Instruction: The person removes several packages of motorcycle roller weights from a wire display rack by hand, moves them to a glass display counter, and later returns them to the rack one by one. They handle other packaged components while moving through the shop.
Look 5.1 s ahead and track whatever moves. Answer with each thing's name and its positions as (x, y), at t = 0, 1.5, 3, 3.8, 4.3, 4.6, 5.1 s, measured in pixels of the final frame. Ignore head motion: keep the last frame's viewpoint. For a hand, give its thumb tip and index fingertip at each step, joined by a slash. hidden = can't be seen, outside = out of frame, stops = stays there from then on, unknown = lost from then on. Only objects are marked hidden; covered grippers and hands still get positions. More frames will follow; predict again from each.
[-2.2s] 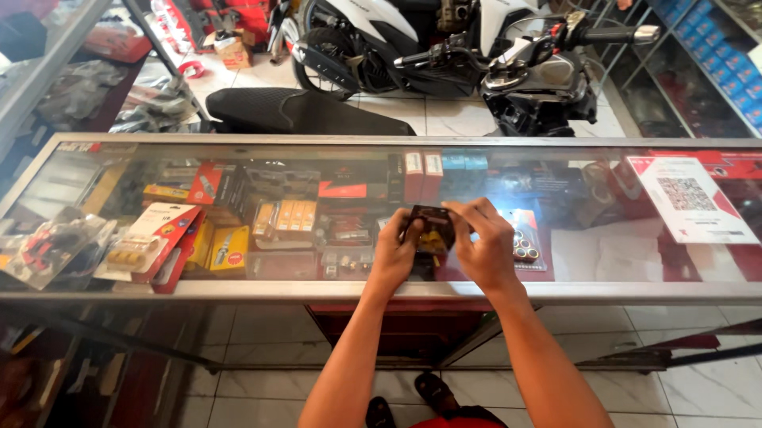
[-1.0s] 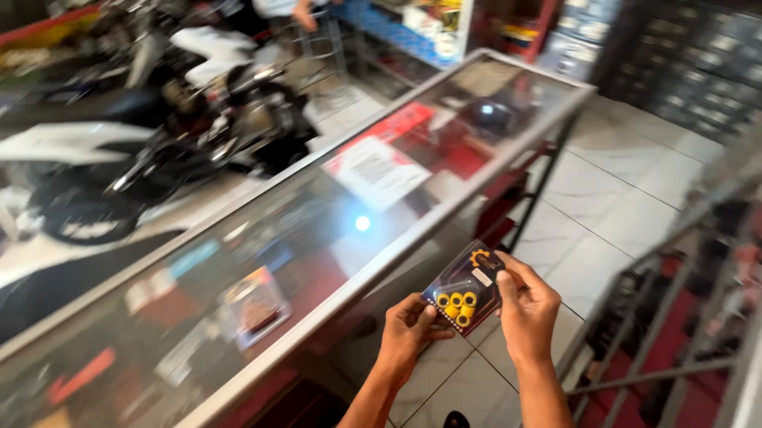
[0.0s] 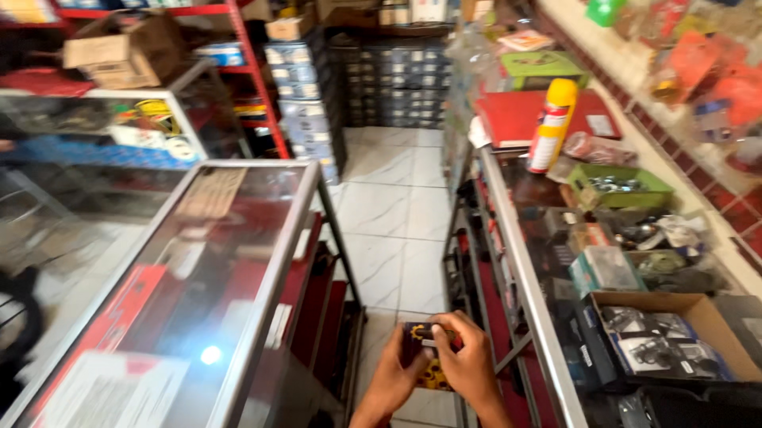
blister pack of yellow roller weights: (429, 354) (430, 161) (425, 66) (468, 33) (489, 35) (496, 17) outside
left hand: (431, 351)/(424, 335) (433, 147)/(431, 150) (427, 58)/(428, 60) (475, 19)/(474, 17) (494, 23)/(495, 25) (499, 4)/(503, 8) outside
right hand: (435, 328)/(435, 322) (437, 147)/(438, 151) (434, 56)/(434, 59) (480, 35)/(481, 36) (500, 38)/(501, 39) (508, 20)/(510, 20) outside

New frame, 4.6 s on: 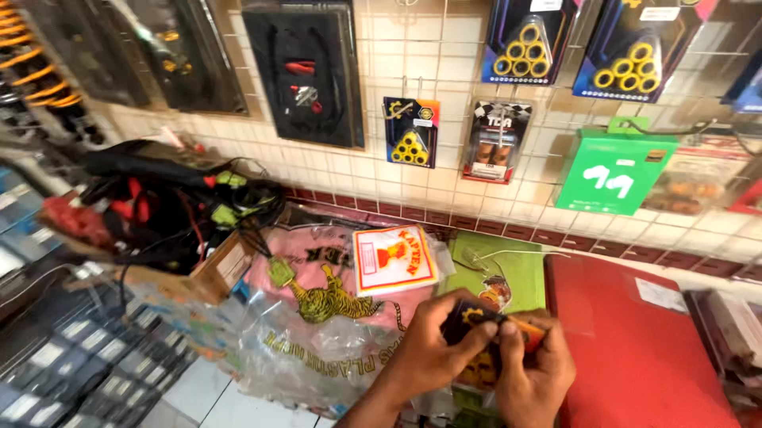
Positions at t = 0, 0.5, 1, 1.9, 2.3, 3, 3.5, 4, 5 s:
blister pack of yellow roller weights: (488, 345) (520, 277) (554, 96) outside (554, 0) (533, 18) stops
left hand: (493, 330)/(489, 321) (525, 257)/(518, 241) (567, 52)/(559, 35) outside outside outside outside outside (491, 55)/(481, 12)
right hand: (511, 325)/(513, 323) (556, 254)/(561, 258) (607, 49)/(631, 51) outside outside outside (545, 35)/outside (527, 75)/(510, 24) (530, 92)/(513, 25)

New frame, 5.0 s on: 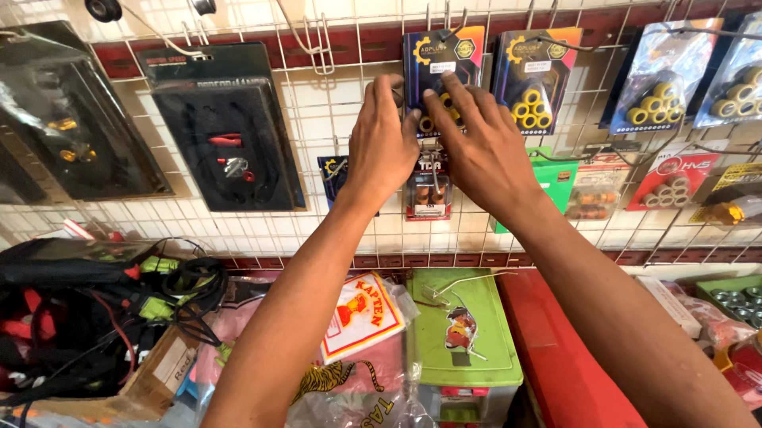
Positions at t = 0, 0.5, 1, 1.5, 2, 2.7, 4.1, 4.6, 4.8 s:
blister pack of yellow roller weights: (443, 81) (440, 100) (440, 100) (440, 100) hidden hidden hidden hidden hidden
left hand: (415, 115)/(398, 80) (397, 215)/(402, 172) (394, 311)/(386, 273) outside outside unknown
right hand: (456, 144)/(430, 91) (449, 229)/(445, 188) (426, 330)/(422, 284) outside/(334, 410) outside unknown

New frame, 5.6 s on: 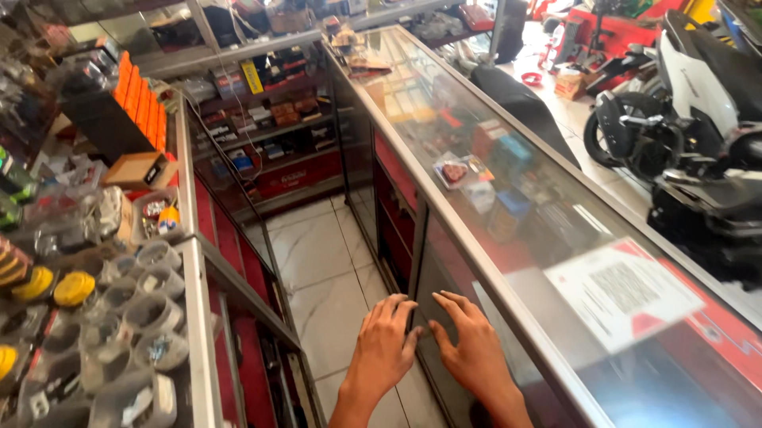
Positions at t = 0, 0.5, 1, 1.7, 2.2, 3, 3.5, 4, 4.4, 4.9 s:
blister pack of red roller weights: (460, 171) (460, 171) (460, 171) (460, 171) (460, 171) (468, 159) (451, 158) (442, 119) (443, 122) (443, 149)
left hand: (417, 331)/(412, 305) (389, 274)/(383, 254) (365, 202)/(365, 186) (366, 163)/(369, 150) (400, 129)/(405, 120) (460, 149)/(465, 142) (451, 137)/(463, 131) (439, 99)/(447, 94) (434, 119)/(454, 89) (423, 142)/(441, 142)
right hand: (433, 324)/(436, 294) (407, 259)/(410, 236) (379, 196)/(386, 176) (375, 158)/(385, 144) (435, 136)/(451, 125) (462, 152)/(482, 147) (467, 139)/(477, 134) (449, 117)/(457, 106) (445, 116)/(453, 111) (440, 132)/(457, 128)

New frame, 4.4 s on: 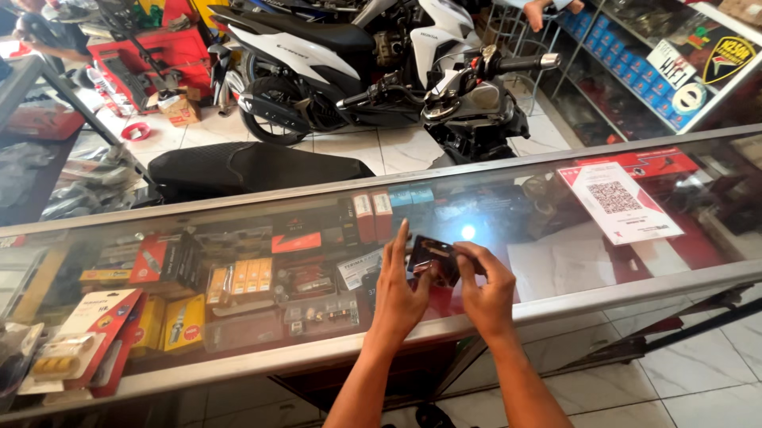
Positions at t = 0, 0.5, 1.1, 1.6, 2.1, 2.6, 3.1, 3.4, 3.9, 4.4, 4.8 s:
blister pack of red roller weights: (433, 262) (480, 281) (647, 319) outside outside outside outside outside outside outside outside
left hand: (432, 272)/(402, 224) (459, 303)/(451, 278) (612, 328)/(623, 316) outside outside outside outside outside outside outside outside
right hand: (458, 256)/(459, 243) (508, 275)/(513, 251) (701, 320)/(722, 300) outside outside outside outside outside outside outside outside

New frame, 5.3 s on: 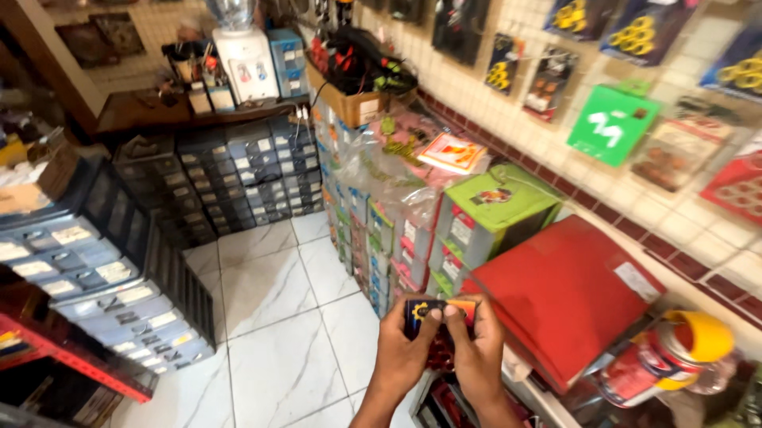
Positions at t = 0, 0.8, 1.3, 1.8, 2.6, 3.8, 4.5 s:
blister pack of red roller weights: (439, 332) (370, 219) (396, 160) (432, 130) outside outside outside
left hand: (439, 309)/(435, 308) (370, 203)/(369, 208) (396, 146)/(392, 152) (433, 112)/(429, 115) unknown
right hand: (451, 307)/(451, 307) (381, 204)/(381, 206) (406, 152)/(409, 155) (448, 132)/(454, 133) outside outside outside

